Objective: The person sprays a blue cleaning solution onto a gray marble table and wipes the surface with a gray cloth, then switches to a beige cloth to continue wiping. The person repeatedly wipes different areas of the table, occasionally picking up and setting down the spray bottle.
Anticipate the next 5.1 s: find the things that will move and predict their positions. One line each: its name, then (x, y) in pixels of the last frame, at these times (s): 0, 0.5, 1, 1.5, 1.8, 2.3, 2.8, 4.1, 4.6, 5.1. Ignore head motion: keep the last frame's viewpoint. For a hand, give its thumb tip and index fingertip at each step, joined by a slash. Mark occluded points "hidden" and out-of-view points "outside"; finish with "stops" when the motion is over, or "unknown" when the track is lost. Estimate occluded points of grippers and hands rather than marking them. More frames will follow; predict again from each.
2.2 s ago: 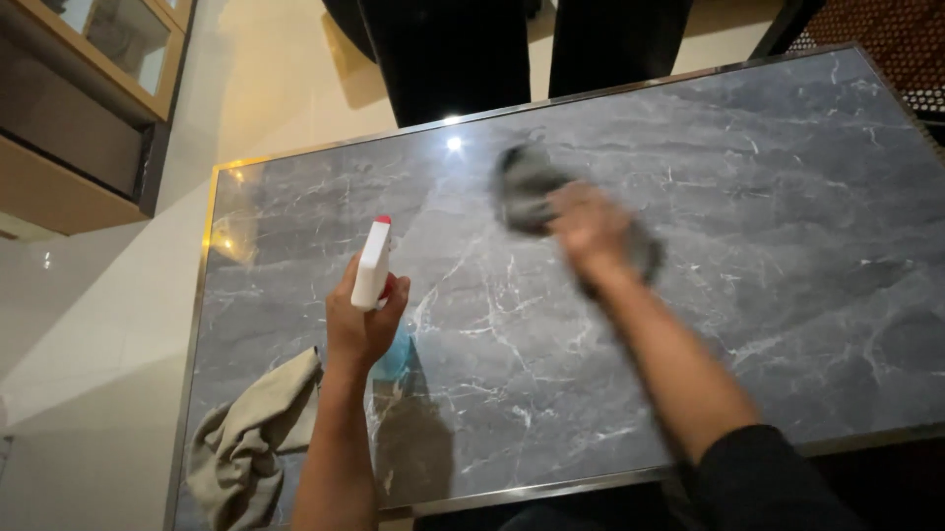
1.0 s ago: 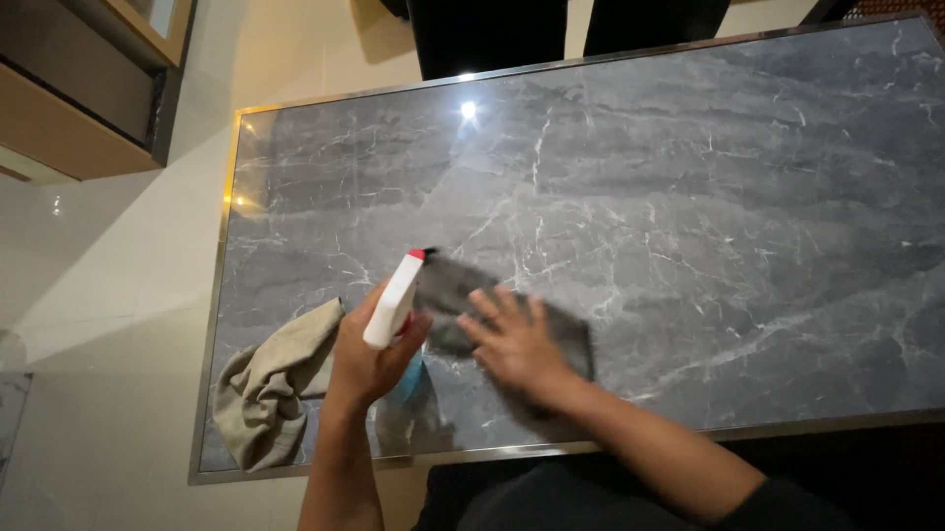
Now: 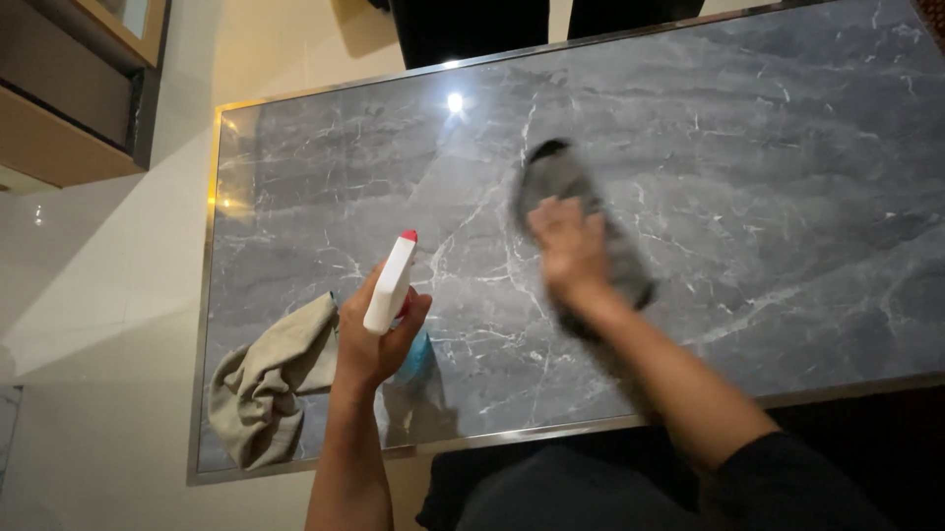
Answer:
dark gray cloth: (579, 239) (572, 309) (686, 248) (524, 213) (466, 195) (649, 119) (741, 107) (635, 98) (541, 174) (574, 111)
spray bottle with blue cleaner: (402, 316) (394, 316) (401, 298) (387, 271) (384, 251) (388, 228) (392, 220) (418, 156) stops
left hand: (426, 299)/(409, 261) (420, 300)/(404, 264) (419, 280)/(402, 241) (394, 251)/(374, 219) (390, 227)/(369, 196) (396, 198)/(375, 162) (401, 192)/(382, 164) (473, 188)/(389, 166) (544, 160)/(532, 136) (562, 102)/(551, 70)
right hand: (553, 245)/(534, 217) (530, 336)/(516, 296) (638, 245)/(640, 212) (484, 225)/(476, 193) (435, 209)/(420, 183) (610, 119)/(609, 93) (702, 88)/(714, 65) (592, 105)/(580, 85) (547, 206)/(540, 189) (585, 124)/(574, 110)

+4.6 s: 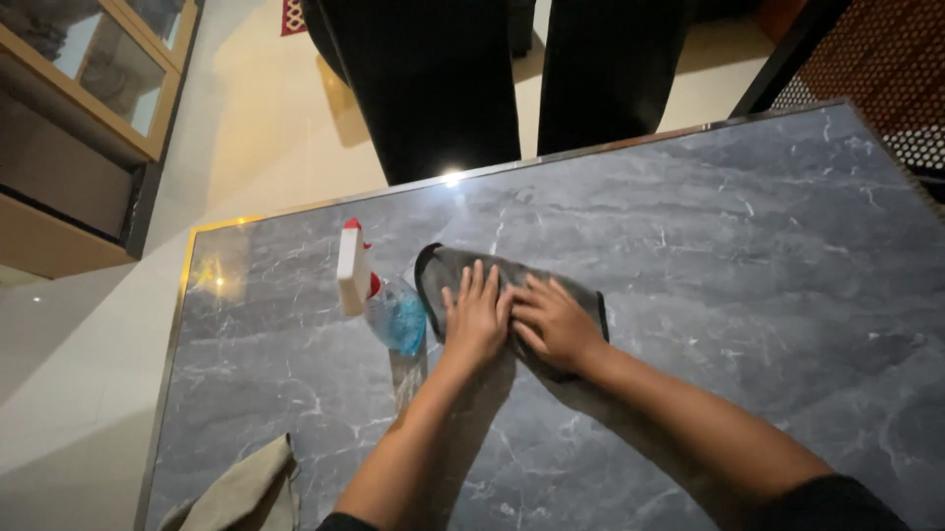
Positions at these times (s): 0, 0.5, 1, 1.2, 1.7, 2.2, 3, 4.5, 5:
dark gray cloth: (509, 304) (541, 235) (665, 207) (701, 199) (793, 165) (842, 159) (815, 232) (536, 319) (689, 307)
left hand: (510, 294)/(498, 267) (529, 226)/(517, 195) (647, 203)/(636, 167) (683, 195)/(672, 158) (789, 175)/(783, 142) (839, 161)/(847, 134) (805, 240)/(816, 205) (532, 341)/(519, 291) (678, 330)/(664, 279)
right hand: (518, 335)/(511, 315) (552, 250)/(542, 235) (675, 220)/(672, 194) (713, 208)/(710, 183) (801, 168)/(802, 148) (853, 161)/(866, 142) (825, 238)/(842, 214) (550, 333)/(548, 292) (700, 320)/(698, 282)

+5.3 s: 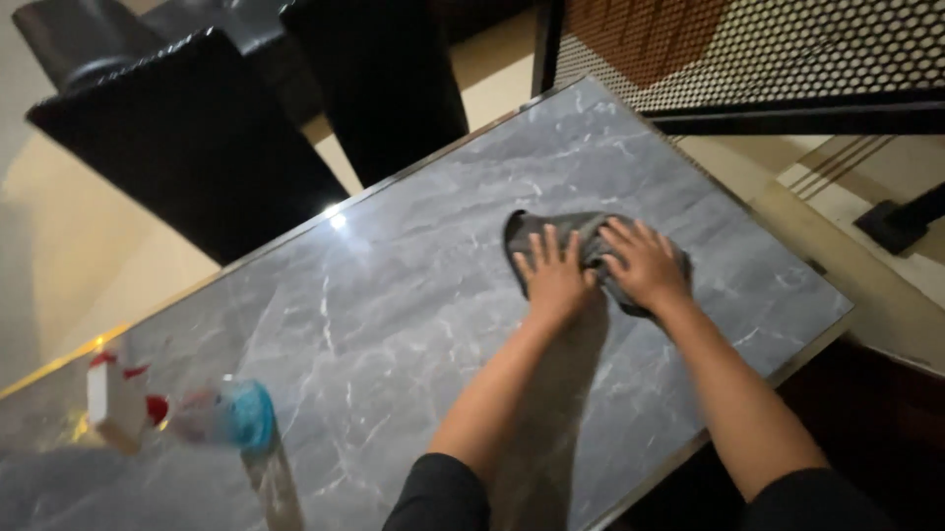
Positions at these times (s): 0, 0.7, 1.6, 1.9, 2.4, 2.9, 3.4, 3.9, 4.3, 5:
dark gray cloth: (596, 260) (686, 233) (659, 299) (598, 359) (722, 321) (766, 288) (752, 295) (664, 352) (577, 400) outside
left hand: (589, 275)/(573, 235) (685, 264)/(684, 229) (642, 323)/(654, 303) (578, 396)/(594, 365) (714, 360)/(726, 327) (762, 318)/(773, 289) (742, 325)/(757, 298) (646, 389)/(662, 362) (562, 447)/(578, 415) outside
right hand: (605, 256)/(601, 229) (700, 224)/(699, 202) (673, 305)/(687, 279) (614, 369)/(627, 336) (745, 328)/(762, 306) (796, 289)/(808, 269) (783, 298)/(800, 280) (685, 360)/(703, 334) (598, 414)/(609, 378) outside

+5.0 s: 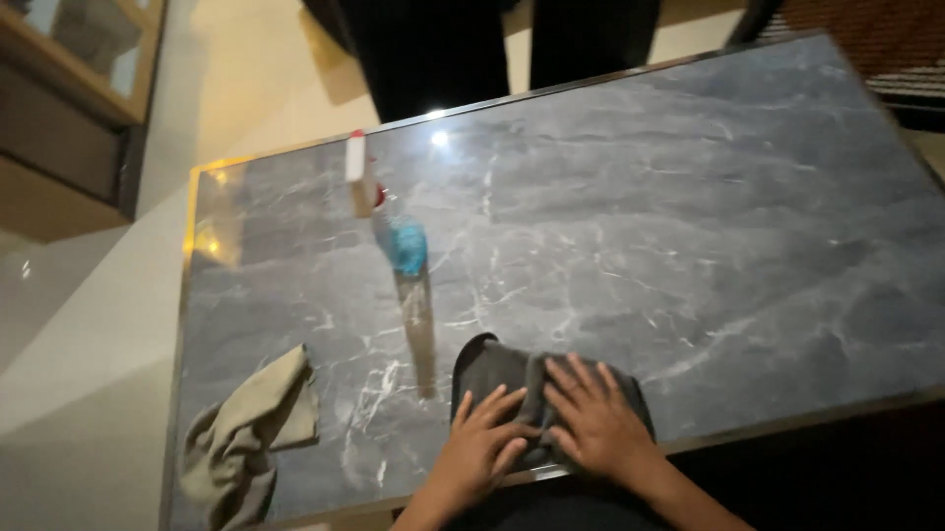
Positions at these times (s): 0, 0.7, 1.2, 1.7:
dark gray cloth: (543, 404) (391, 386) (425, 416) (307, 460)
beige cloth: (247, 437) (247, 437) (247, 437) (246, 411)
left hand: (524, 444)/(537, 433) (390, 407)/(352, 371) (415, 446)/(385, 402) (319, 474)/(238, 464)
right hand: (554, 432)/(543, 386) (401, 409)/(374, 369) (437, 437)/(407, 404) (335, 468)/(292, 451)

